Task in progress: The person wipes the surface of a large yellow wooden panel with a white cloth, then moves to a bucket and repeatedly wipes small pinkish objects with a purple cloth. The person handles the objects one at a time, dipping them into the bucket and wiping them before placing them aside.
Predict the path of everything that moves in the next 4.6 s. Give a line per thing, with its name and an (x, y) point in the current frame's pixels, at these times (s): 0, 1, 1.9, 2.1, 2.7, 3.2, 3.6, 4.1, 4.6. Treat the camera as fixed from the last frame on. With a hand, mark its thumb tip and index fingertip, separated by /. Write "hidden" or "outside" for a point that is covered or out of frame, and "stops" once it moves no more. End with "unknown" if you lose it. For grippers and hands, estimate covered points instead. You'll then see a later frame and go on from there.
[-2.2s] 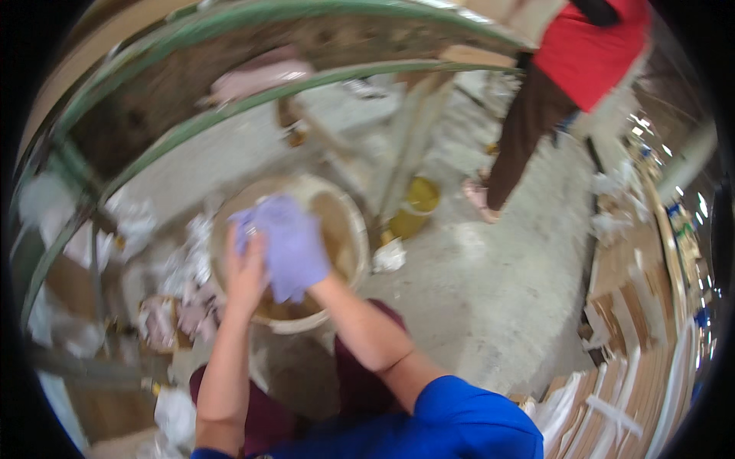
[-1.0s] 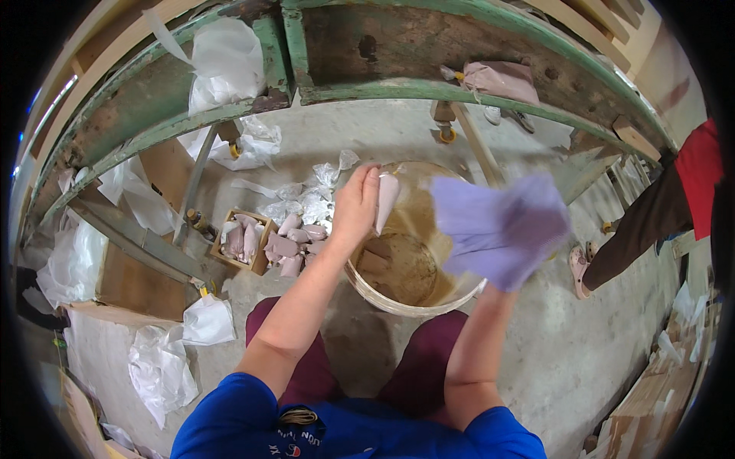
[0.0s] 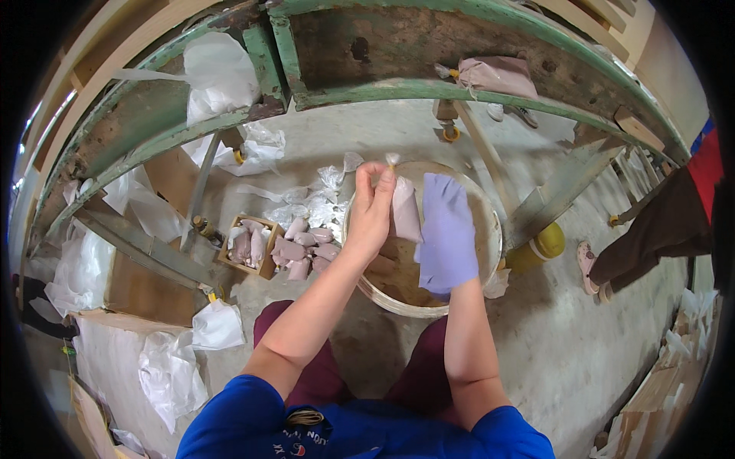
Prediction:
purple cloth: (446, 233) (443, 237) (425, 237) (441, 231) (448, 232) (426, 233) (435, 233) (434, 240) (439, 236)
small tied bag of pink paste: (404, 209) (414, 200) (396, 191) (415, 211) (421, 220) (394, 194) (398, 201) (409, 197) (395, 204)
left hand: (386, 173)/(391, 173) (412, 199)/(411, 194) (392, 194)/(392, 183) (414, 214)/(407, 196) (407, 203)/(406, 194) (385, 176)/(390, 177) (385, 173)/(394, 173) (397, 184)/(410, 190) (363, 168)/(389, 171)
right hand: (423, 191)/(429, 185) (419, 205)/(430, 210) (413, 195)/(416, 201) (424, 193)/(426, 193) (429, 194)/(429, 193) (411, 204)/(416, 198) (409, 208)/(414, 204) (415, 200)/(420, 203) (414, 221)/(416, 205)

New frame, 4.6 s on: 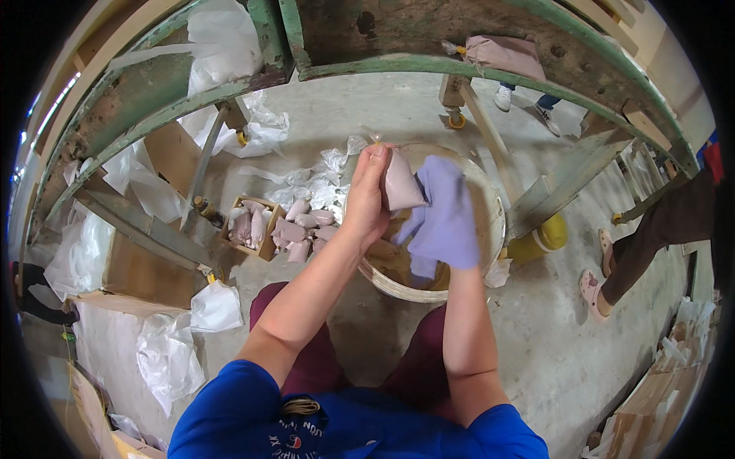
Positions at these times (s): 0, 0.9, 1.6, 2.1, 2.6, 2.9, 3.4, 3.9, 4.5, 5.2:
purple cloth: (443, 218) (454, 217) (494, 217) (517, 221) (521, 213) (528, 228) (521, 218) (509, 220) stops
small tied bag of pink paste: (400, 184) (417, 190) (457, 209) (462, 212) (456, 224) (286, 183) hidden hidden hidden hidden
left hand: (368, 145)/(394, 149) (394, 160)/(407, 163) (460, 234)/(449, 201) (459, 239)/(451, 211) (440, 238)/(435, 216) (300, 195)/(288, 190) (314, 172)/(310, 158) (408, 222)/(413, 219) (390, 240)/(388, 238) (382, 238)/(382, 235)
right hand: (418, 202)/(421, 185) (452, 174)/(450, 178) (455, 205)/(473, 189) (495, 195)/(507, 185) (502, 194)/(517, 191) (575, 197)/(562, 197) (512, 188)/(524, 191) (525, 194)/(514, 196) (507, 212)/(498, 215) (505, 208)/(495, 211)

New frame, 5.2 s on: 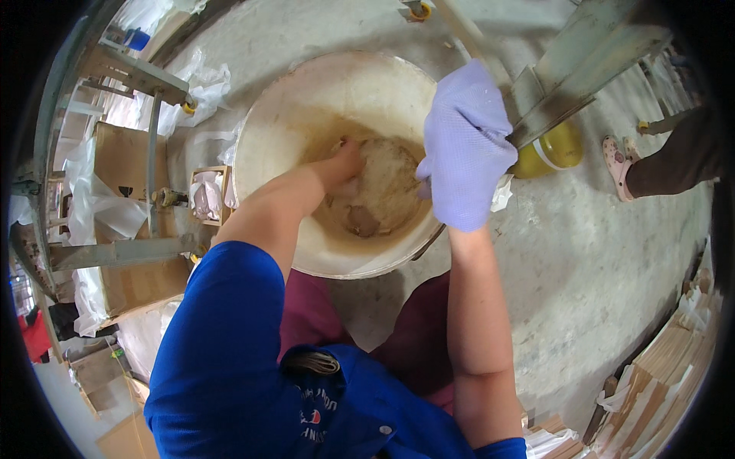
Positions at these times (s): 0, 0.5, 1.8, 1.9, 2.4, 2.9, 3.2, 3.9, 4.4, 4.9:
purple cloth: (467, 145) (473, 148) (409, 142) (360, 162) (377, 173) (348, 185) (373, 184) (314, 143) (394, 162) (399, 167)
small tied bag of pink paste: (346, 155) (352, 159) (311, 129) (306, 128) (300, 160) (280, 150) (306, 140) (351, 72) (317, 126) (296, 148)
left hand: (350, 167)/(350, 162) (350, 174)/(348, 170) (287, 132)/(303, 92) (296, 132)/(309, 98) (276, 170)/(303, 122) (283, 155)/(277, 109) (295, 173)/(296, 107) (277, 121)/(310, 105) (295, 155)/(323, 110) (273, 116)/(323, 108)
right hand: (465, 125)/(450, 131) (456, 140)/(443, 150) (355, 108)/(363, 96) (321, 123)/(326, 105) (335, 121)/(342, 116) (305, 137)/(308, 96) (341, 110)/(340, 95) (401, 66)/(385, 53) (359, 118)/(367, 103) (389, 107)/(373, 108)

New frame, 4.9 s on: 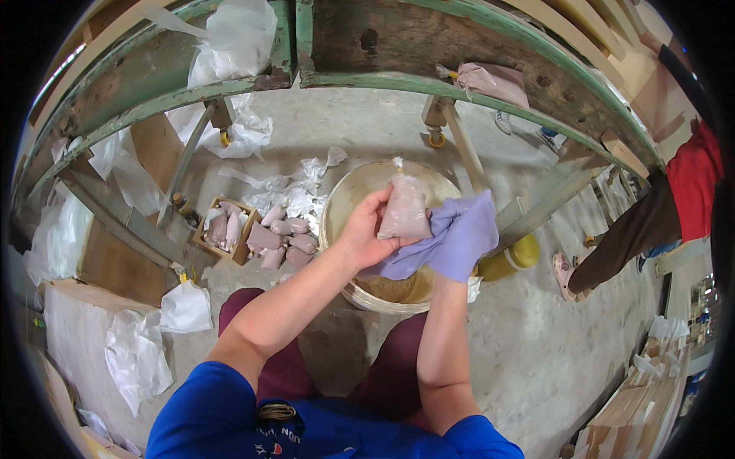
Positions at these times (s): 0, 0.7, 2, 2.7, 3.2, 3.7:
purple cloth: (457, 236) (439, 234) (443, 225) (454, 217) (425, 228) (432, 227)
small tied bag of pink paste: (404, 210) (398, 213) (399, 219) (425, 270) (415, 231) (405, 191)
left hand: (390, 185)/(417, 193) (385, 186)/(403, 198) (395, 191)/(404, 195) (429, 240)/(436, 239) (405, 203)/(417, 204) (392, 187)/(403, 181)
right hand: (461, 204)/(452, 203) (422, 205)/(422, 199) (432, 186)/(429, 187) (474, 190)/(464, 179) (394, 216)/(410, 193) (417, 200)/(437, 178)

